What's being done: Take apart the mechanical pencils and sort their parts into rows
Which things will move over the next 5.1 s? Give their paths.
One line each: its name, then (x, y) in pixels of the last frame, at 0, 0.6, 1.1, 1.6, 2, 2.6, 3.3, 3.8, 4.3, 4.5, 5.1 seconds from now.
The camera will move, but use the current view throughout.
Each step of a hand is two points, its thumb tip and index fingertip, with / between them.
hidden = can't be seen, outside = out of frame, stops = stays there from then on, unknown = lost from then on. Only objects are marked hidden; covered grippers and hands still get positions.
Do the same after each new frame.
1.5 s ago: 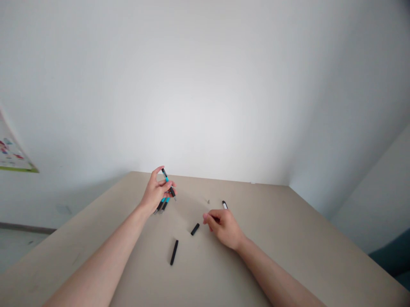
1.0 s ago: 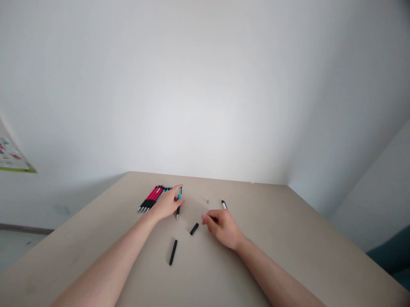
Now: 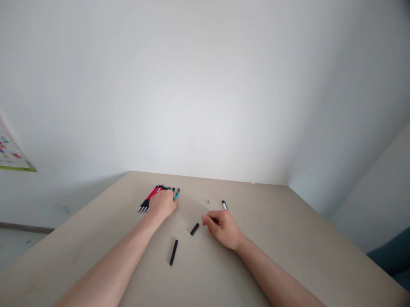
white pencil barrel with black clicker: (225, 206) (225, 206) (225, 206) (225, 206) (225, 207) (207, 210) (196, 204) (197, 203) (191, 195) (192, 198) (198, 205)
left hand: (175, 199)/(172, 200) (172, 199)/(168, 199) (171, 197)/(166, 191) (170, 197)/(164, 187) (170, 197)/(164, 187) (202, 213)/(208, 202) (188, 205)/(193, 209) (194, 203)/(194, 210) (194, 194)/(193, 199) (196, 198)/(194, 201) (196, 206)/(195, 214)
right hand: (204, 216)/(205, 229) (205, 214)/(206, 227) (227, 197)/(224, 207) (232, 201)/(230, 207) (228, 209)/(228, 213) (208, 210)/(208, 211) (220, 208)/(216, 207) (214, 212)/(210, 209) (219, 207)/(215, 207) (222, 206)/(217, 207) (212, 213)/(209, 212)

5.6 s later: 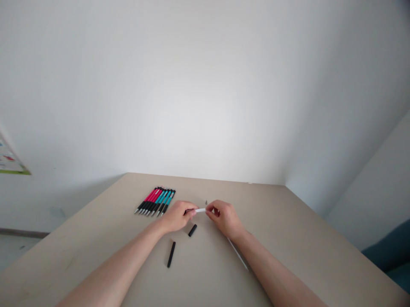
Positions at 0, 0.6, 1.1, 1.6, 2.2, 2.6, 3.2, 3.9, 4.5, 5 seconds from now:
white pencil barrel with black clicker: (198, 211) (199, 210) (191, 199) (194, 209) (191, 207) (192, 209) (193, 210) (191, 210) (191, 212) (194, 212)
thin white refill: (236, 251) (236, 251) (236, 251) (224, 239) (210, 209) (206, 209) (204, 211) stops
small metal spring: (223, 225) (223, 225) (223, 225) (223, 225) (223, 225) (223, 225) (223, 224) (223, 223) (211, 212) (206, 211)
left hand: (195, 212)/(194, 221) (196, 212)/(198, 219) (193, 199)/(196, 195) (201, 211)/(203, 213) (199, 207)/(200, 210) (199, 211)/(201, 213) (201, 212)/(200, 216) (196, 209)/(195, 216) (198, 212)/(197, 218) (200, 213)/(201, 217)
right hand: (208, 211)/(206, 213) (209, 208)/(206, 210) (226, 211)/(225, 214) (219, 228)/(216, 231) (216, 211)/(214, 212) (214, 210)/(213, 212) (210, 212)/(209, 215) (231, 223)/(222, 222) (217, 212)/(214, 214) (210, 211)/(208, 213)

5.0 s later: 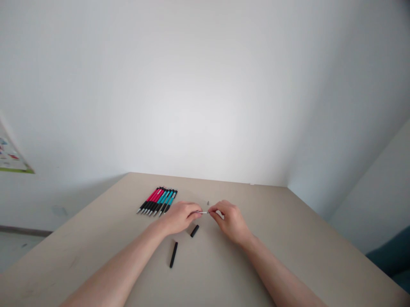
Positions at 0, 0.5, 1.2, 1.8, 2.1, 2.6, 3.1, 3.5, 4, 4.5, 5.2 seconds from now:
thin white refill: (202, 212) (201, 209) (198, 206) (202, 208) (199, 205) stops
long black pencil tube: (174, 255) (174, 255) (174, 255) (174, 255) (174, 255) (174, 255) (174, 255) (174, 255) (174, 255) (173, 256) (187, 246)
short black grip sleeve: (195, 231) (195, 231) (195, 231) (195, 231) (195, 231) (195, 231) (195, 231) (198, 230) (202, 222) hidden hidden
small metal cone tip: (208, 203) (208, 203) (208, 206) (208, 209) hidden hidden hidden hidden hidden (207, 222) (207, 222)
small metal spring: (207, 212) (203, 209) (200, 205) (204, 208) (201, 205) (200, 205) (200, 205) (200, 205) (200, 203) (200, 204) (202, 206)
left hand: (201, 213)/(202, 218) (199, 210)/(198, 217) (195, 207)/(194, 213) (200, 209)/(198, 217) (197, 207)/(196, 212) stops
right hand: (212, 212)/(209, 214) (215, 205)/(211, 205) (211, 215)/(207, 216) (210, 208)/(210, 209) (210, 215)/(209, 217) (201, 232)/(193, 225) (203, 230)/(194, 223) (198, 233)/(197, 233) (203, 225)/(196, 222) (191, 267)/(171, 253) (198, 247)/(180, 242)

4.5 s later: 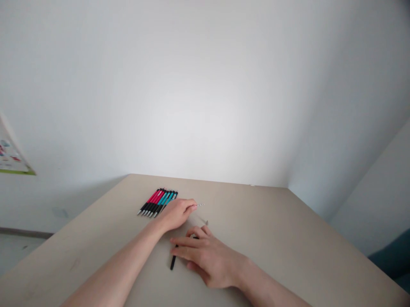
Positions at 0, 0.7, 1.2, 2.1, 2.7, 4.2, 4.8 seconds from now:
long black pencil tube: (174, 258) (187, 247) (219, 202) (217, 205) (210, 211) (204, 213) (205, 213)
left hand: (196, 206)/(195, 213) (196, 207)/(195, 213) (200, 209)/(199, 217) (198, 206)/(195, 216) (199, 213)/(205, 213) (201, 213)/(198, 222) (199, 213)/(199, 216)
right hand: (191, 268)/(172, 254) (198, 248)/(180, 243) (223, 202)/(215, 201) (214, 207)/(213, 205) (208, 213)/(204, 212) (207, 211)/(208, 223) (209, 209)/(215, 224)

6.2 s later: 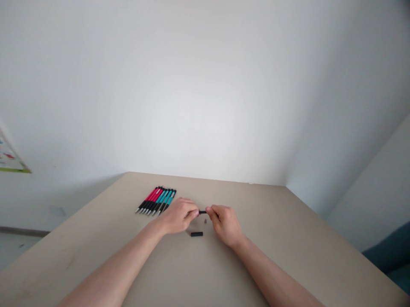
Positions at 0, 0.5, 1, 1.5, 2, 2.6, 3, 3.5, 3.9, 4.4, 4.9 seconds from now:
white pencil barrel with black clicker: (193, 211) (192, 213) (194, 209) (189, 203) (188, 204) (188, 208) stops
long black pencil tube: (203, 212) (202, 213) (202, 210) (196, 201) (194, 203) (195, 207) stops
short black grip sleeve: (197, 234) (197, 234) (197, 234) (195, 237) (211, 209) (211, 217) (214, 220) (210, 217) (210, 217) (211, 216) (205, 210)
left hand: (199, 213)/(197, 219) (198, 212)/(198, 222) (196, 209)/(197, 214) (193, 203)/(193, 209) (194, 205)/(194, 210) (195, 209)/(194, 214) (196, 210)/(195, 215) (195, 210)/(194, 216) (195, 211)/(195, 216) (195, 211)/(195, 216) (202, 212)/(205, 208)
right hand: (208, 208)/(212, 223) (208, 209)/(212, 223) (206, 208)/(211, 223) (200, 241)/(198, 238) (214, 211)/(212, 214) (214, 219)/(210, 215) (208, 220)/(205, 222) (215, 217)/(212, 216) (216, 215)/(213, 217) (215, 214)/(214, 218) (210, 207)/(206, 210)

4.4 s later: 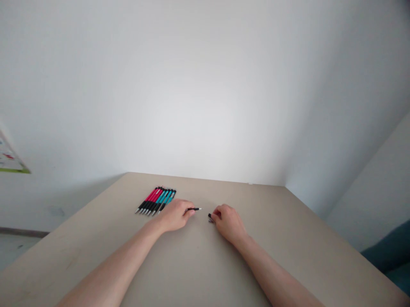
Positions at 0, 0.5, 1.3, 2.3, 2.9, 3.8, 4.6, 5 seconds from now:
short black grip sleeve: (211, 216) (205, 210) (206, 207) (200, 211) stops
small metal cone tip: (210, 222) (210, 222) (210, 222) (210, 222) (209, 216) (207, 207) stops
left hand: (194, 211)/(194, 216) (202, 212)/(204, 208) (196, 207)/(199, 208) (197, 214)/(205, 204) (203, 215)/(203, 213) (196, 209)/(195, 214) (194, 212)/(193, 218) (195, 212)/(197, 211)
right hand: (214, 214)/(214, 217) (209, 207)/(205, 210) (211, 210)/(207, 207) (206, 213)/(204, 210) (205, 212)/(202, 216) (209, 209)/(207, 207) (208, 212)/(205, 208) (209, 210)/(204, 211)

